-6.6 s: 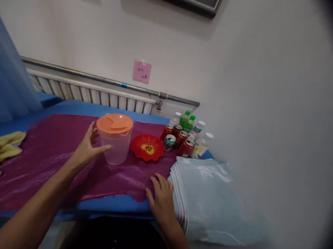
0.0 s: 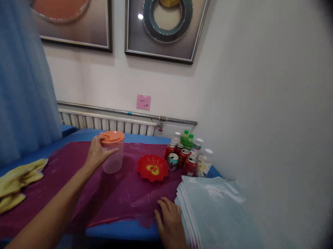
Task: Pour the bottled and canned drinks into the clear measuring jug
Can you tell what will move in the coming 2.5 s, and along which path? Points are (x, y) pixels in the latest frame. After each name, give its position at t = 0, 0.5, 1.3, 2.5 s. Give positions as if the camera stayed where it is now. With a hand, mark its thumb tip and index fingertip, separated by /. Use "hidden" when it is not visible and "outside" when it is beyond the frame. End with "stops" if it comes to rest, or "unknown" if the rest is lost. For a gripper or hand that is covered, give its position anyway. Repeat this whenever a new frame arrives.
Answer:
clear plastic measuring jug: (113, 156) (108, 179) (116, 199) (105, 208)
orange jug lid: (112, 137) (110, 157) (130, 195) (131, 206)
left hand: (115, 147)/(106, 138) (111, 176)/(97, 158) (125, 216)/(113, 176) (105, 173)/(101, 158)
right hand: (160, 208)/(156, 201) (163, 206)/(159, 199) (134, 185)/(135, 189) (137, 194)/(136, 200)

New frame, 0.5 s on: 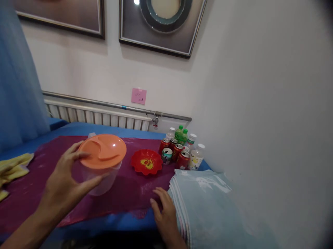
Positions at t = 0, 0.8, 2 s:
clear plastic measuring jug: (101, 173) (109, 192) (97, 201)
orange jug lid: (102, 151) (123, 188) (124, 199)
left hand: (104, 170)/(89, 152) (118, 209)/(106, 170) (97, 167)/(94, 152)
right hand: (156, 197)/(153, 191) (127, 178)/(128, 182) (131, 187)/(130, 192)

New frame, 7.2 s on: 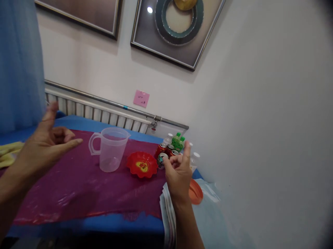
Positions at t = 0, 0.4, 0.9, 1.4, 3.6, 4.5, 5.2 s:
red scalloped plastic dish: (142, 165) (142, 165) (142, 165) (143, 166) (115, 116) (122, 123) (121, 122)
left hand: (85, 143)/(58, 105) (85, 148)/(62, 110) (87, 149)/(77, 137) (99, 162)/(95, 153) (100, 120)/(100, 116) (105, 128)/(104, 123) (106, 128)/(103, 125)
right hand: (167, 157)/(188, 141) (164, 161)/(179, 144) (153, 169)/(155, 169) (151, 168)/(153, 168) (145, 194)/(143, 189) stops

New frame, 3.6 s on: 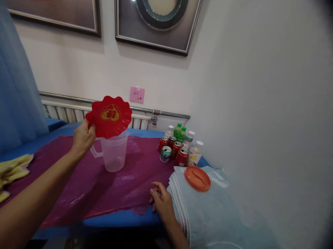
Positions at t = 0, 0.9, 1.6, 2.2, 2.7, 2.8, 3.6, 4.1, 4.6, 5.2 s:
red scalloped plastic dish: (109, 117) (118, 122) (117, 121) (116, 121) stops
left hand: (95, 122)/(96, 119) (102, 130)/(101, 125) (103, 130)/(101, 127) (102, 130)/(99, 126) (103, 129)/(98, 126) (104, 129)/(99, 126) (103, 130)/(99, 126) (103, 130)/(99, 126) (103, 130)/(99, 126) (101, 132)/(98, 125)

